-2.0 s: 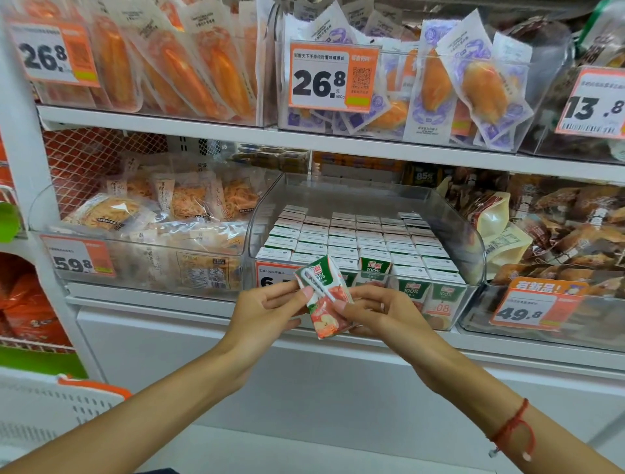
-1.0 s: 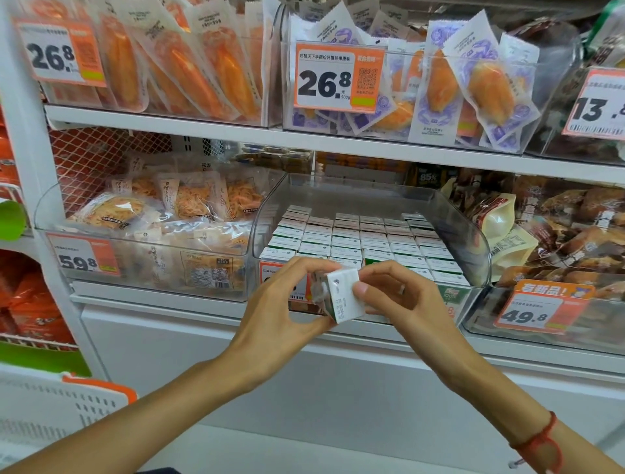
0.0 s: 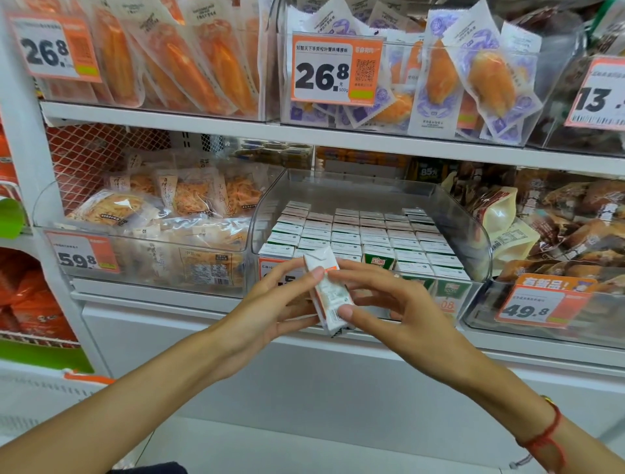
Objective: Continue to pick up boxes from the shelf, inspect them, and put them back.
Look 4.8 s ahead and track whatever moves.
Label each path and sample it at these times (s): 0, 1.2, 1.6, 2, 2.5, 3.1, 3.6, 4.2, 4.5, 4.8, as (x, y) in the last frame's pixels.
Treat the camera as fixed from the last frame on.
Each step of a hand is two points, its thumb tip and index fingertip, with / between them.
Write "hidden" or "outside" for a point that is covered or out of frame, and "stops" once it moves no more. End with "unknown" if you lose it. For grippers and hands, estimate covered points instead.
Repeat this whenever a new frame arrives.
green and white apple juice box: (328, 290) (341, 269) (366, 237) (386, 239) (384, 288) (379, 278) stops
green and white apple juice box: (379, 257) (379, 257) (379, 257) (379, 257) (379, 257) (375, 254) (378, 241) (370, 293) (335, 335) (330, 315)
left hand: (323, 275)/(322, 262) (338, 282)/(318, 236) (358, 228)/(352, 211) (385, 238)/(396, 211) (391, 264)/(387, 261) (378, 259)/(376, 248) (387, 233)/(380, 224) (350, 256)/(353, 253) (327, 284)/(324, 274) (321, 289)/(329, 290)
right hand: (340, 312)/(325, 273) (343, 294)/(350, 263) (370, 272)/(384, 226) (403, 279)/(408, 253) (402, 283)/(407, 253) (404, 275)/(408, 252) (402, 281)/(409, 253) (403, 254)/(373, 256) (343, 297)/(325, 292) (334, 280)/(320, 288)

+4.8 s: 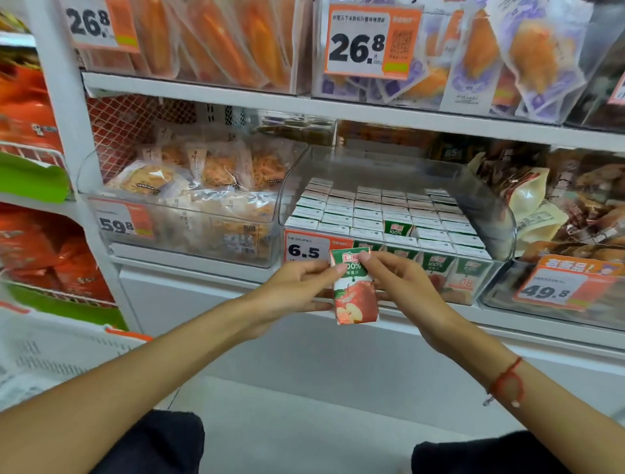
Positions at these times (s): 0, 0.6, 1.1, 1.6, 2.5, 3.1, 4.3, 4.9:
green and white apple juice box: (353, 286) (335, 278) (344, 278) (351, 281) (343, 259) (340, 256) (339, 259) (354, 258)
left hand: (346, 261)/(352, 263) (329, 254)/(333, 256) (333, 256)/(340, 256) (353, 259)/(359, 251) (336, 237)/(351, 237) (332, 244)/(341, 247) (353, 261)/(342, 231) (357, 279)/(362, 222)
right hand: (359, 253)/(345, 260) (342, 308)/(335, 283) (344, 284)/(351, 273) (365, 252)/(360, 277) (351, 274)/(351, 255) (352, 262)/(352, 256) (350, 267)/(349, 257) (375, 252)/(373, 244)

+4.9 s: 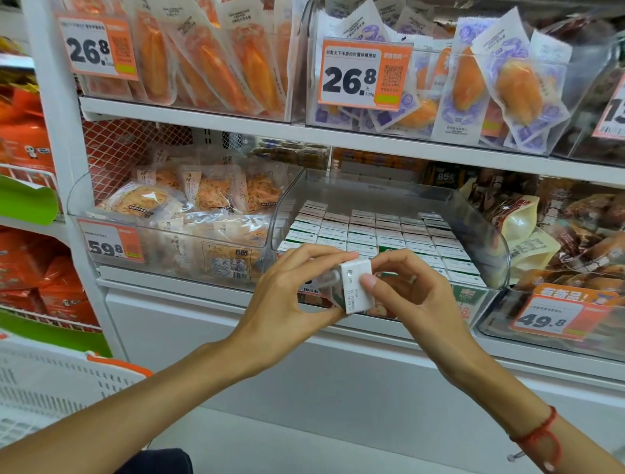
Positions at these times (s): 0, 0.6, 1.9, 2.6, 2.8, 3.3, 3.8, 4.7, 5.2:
green and white apple juice box: (347, 285) (325, 286) (360, 272) (364, 228) (398, 229) (395, 242) (394, 257) stops
left hand: (350, 307)/(355, 249) (318, 258)/(315, 258) (351, 288)/(332, 248) (362, 222)/(353, 198) (399, 231)/(402, 206) (404, 244)/(410, 221) (390, 251)/(406, 254) (384, 247)/(386, 238) (397, 235)/(390, 225)
right hand: (367, 281)/(366, 272) (337, 318)/(330, 265) (350, 296)/(367, 255) (418, 272)/(414, 262) (423, 270)/(414, 264) (423, 268)/(415, 262) (421, 266)/(414, 260) (424, 261)/(415, 255) (422, 261)/(406, 251)

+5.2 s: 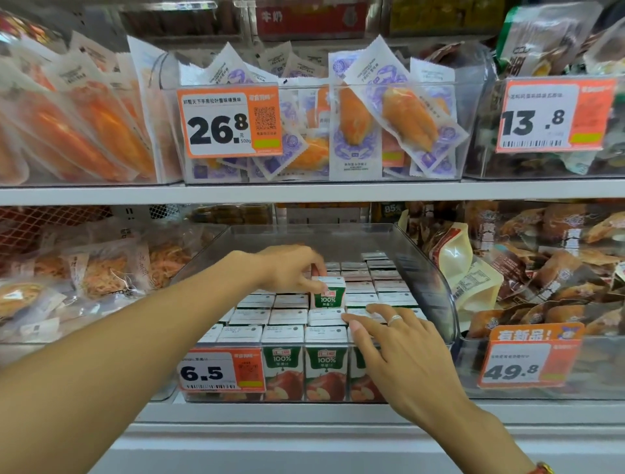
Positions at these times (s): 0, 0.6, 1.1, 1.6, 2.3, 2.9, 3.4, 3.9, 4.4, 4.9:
green and white apple juice box: (328, 294) (292, 290) (248, 422) (248, 390) (242, 411) (245, 390) (238, 371) (240, 371) (209, 365) (235, 387)
left hand: (330, 289)/(324, 276) (266, 255)/(274, 253) (227, 368)/(247, 350) (239, 374)/(253, 363) (247, 392)/(247, 379) (232, 380)/(247, 358) (222, 355)/(239, 337) (235, 373)/(249, 356) (233, 404)/(218, 323) (249, 415)/(241, 344)
right hand: (355, 321)/(340, 308) (343, 296)/(327, 282) (257, 369)/(246, 378) (257, 426)/(244, 382) (263, 376)/(265, 387) (246, 429)/(258, 382) (261, 375)/(254, 360) (227, 402)/(255, 366) (228, 383)/(228, 365) (251, 370)/(255, 363)

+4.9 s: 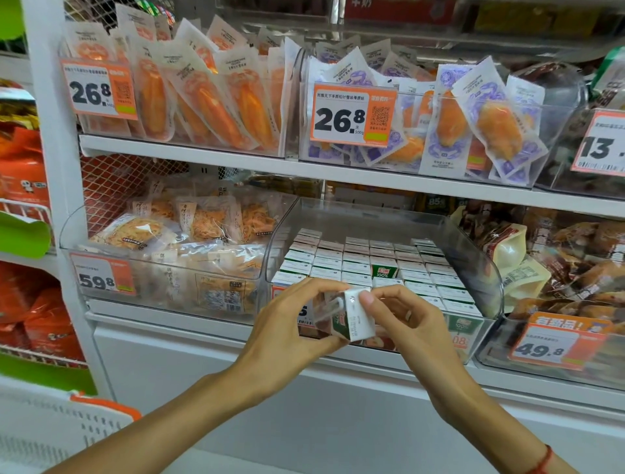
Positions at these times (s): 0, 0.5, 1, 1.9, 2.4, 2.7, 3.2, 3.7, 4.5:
green and white apple juice box: (350, 314) (335, 308) (332, 321) (338, 298) (337, 304) (338, 319) (363, 312) (360, 321) (385, 252)
left hand: (348, 337)/(349, 288) (344, 303)/(328, 262) (330, 291)/(331, 308) (339, 298)/(328, 271) (323, 289)/(318, 276) (326, 302)/(324, 298) (354, 330)/(353, 276) (359, 325)/(359, 286) (385, 250)/(386, 227)
right hand: (371, 302)/(360, 302) (356, 317)/(348, 269) (347, 319)/(335, 299) (348, 319)/(352, 292) (355, 320)/(348, 285) (361, 315)/(346, 298) (368, 332)/(366, 289) (369, 333)/(363, 294) (419, 301)/(417, 293)

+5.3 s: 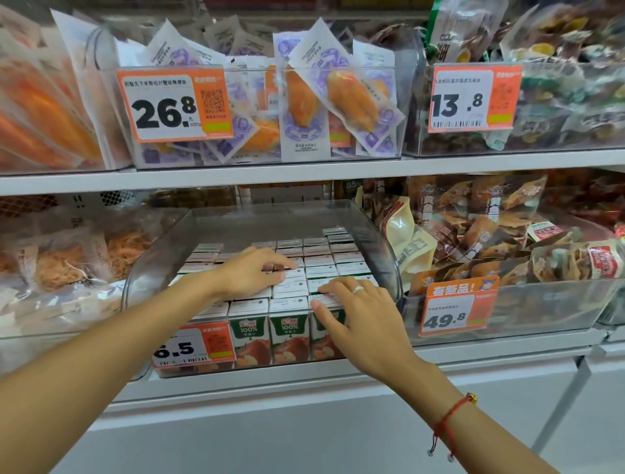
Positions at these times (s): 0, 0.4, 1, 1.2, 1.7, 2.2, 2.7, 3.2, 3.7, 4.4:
green and white apple juice box: (294, 263) (294, 263) (290, 263) (290, 264) (284, 241) (227, 280) (227, 325) (247, 325) (243, 371) (226, 357)
left hand: (285, 273)/(299, 264) (284, 273)/(300, 266) (288, 267)/(289, 257) (287, 267)/(287, 258) (277, 221)/(273, 214) (185, 260)/(194, 257) (197, 299)/(198, 290) (215, 291)/(220, 286) (216, 343)/(225, 325) (193, 346)/(203, 346)
right hand: (314, 299)/(318, 288) (314, 300)/(316, 287) (313, 298)/(317, 286) (313, 299)/(318, 286) (314, 299)/(317, 290) (301, 279)/(294, 272) (281, 272)/(281, 269) (266, 277)/(263, 277) (236, 326)/(221, 343) (203, 393)/(219, 346)

